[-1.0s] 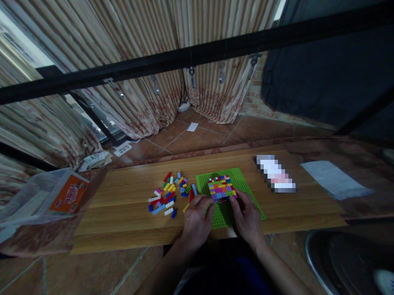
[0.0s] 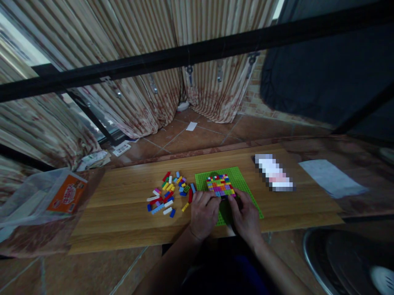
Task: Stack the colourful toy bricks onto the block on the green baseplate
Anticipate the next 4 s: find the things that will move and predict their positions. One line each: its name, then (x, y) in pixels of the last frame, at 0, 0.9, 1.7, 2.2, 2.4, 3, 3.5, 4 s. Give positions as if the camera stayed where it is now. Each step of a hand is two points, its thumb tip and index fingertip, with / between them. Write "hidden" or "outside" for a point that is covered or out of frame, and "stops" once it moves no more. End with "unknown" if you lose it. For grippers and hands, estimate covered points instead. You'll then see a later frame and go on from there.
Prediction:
left hand: (220, 201)/(221, 203) (218, 199)/(212, 185) (217, 200)/(207, 182) (217, 200)/(210, 184) (217, 200)/(211, 184) (221, 201)/(206, 179) (220, 201)/(208, 182) (212, 201)/(210, 187)
right hand: (231, 197)/(231, 190) (235, 197)/(231, 190) (229, 199)/(231, 190) (229, 199)/(231, 190) (230, 198)/(231, 190) (226, 197)/(230, 175) (227, 197)/(229, 179) (227, 199)/(230, 183)

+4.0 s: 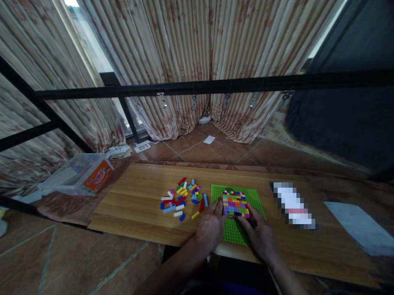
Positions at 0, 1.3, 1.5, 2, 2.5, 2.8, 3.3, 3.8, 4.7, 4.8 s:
green baseplate with multicoloured brick block: (238, 213) (238, 213) (238, 213) (238, 213) (238, 213) (238, 213) (238, 213) (238, 213) (243, 223) (246, 225)
left hand: (223, 215)/(224, 201) (196, 191)/(197, 192) (195, 190)/(196, 189) (197, 191)/(199, 189) (223, 217)/(227, 216) (225, 213)/(228, 211) (226, 214)/(230, 214) (223, 217)/(230, 214) (214, 215)/(220, 205) (214, 212)/(219, 204)
right hand: (240, 217)/(245, 203) (240, 217)/(245, 203) (240, 216)/(245, 202) (241, 217)/(245, 202) (241, 216)/(245, 202) (241, 216)/(245, 202) (241, 216)/(246, 202) (241, 216)/(246, 203) (245, 224)/(248, 198) (246, 225)/(255, 202)

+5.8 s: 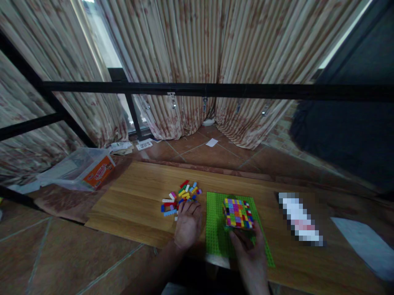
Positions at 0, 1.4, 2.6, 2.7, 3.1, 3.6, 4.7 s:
pile of loose colourful bricks: (181, 198) (182, 212) (180, 204) stops
long red brick: hidden hidden (191, 213) (192, 213) (192, 214) (193, 210) (226, 198)
left hand: (201, 214)/(206, 210) (178, 197)/(178, 184) (169, 178)/(169, 174) stops
right hand: (235, 231)/(253, 221) (179, 189)/(175, 189) (194, 216)/(191, 211) (194, 218)/(192, 209) (191, 221)/(192, 205) (195, 216)/(191, 204) (230, 196)/(223, 199)

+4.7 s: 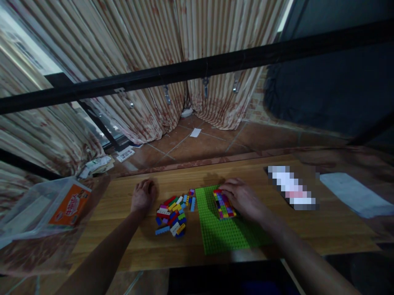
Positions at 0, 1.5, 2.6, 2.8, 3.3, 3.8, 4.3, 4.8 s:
long red brick: (219, 192) (221, 191) (226, 184) (235, 186) (223, 188) stops
left hand: (154, 187)/(153, 182) (154, 187)/(153, 182) (154, 187)/(154, 183) (151, 184)/(152, 181) (217, 193)/(222, 188) stops
right hand: (222, 190)/(217, 194) (220, 190)/(215, 195) (229, 184)/(223, 184) (239, 184)/(231, 184) (233, 198)/(228, 185) (233, 199)/(228, 186) (237, 186)/(227, 189) (230, 187)/(224, 190)

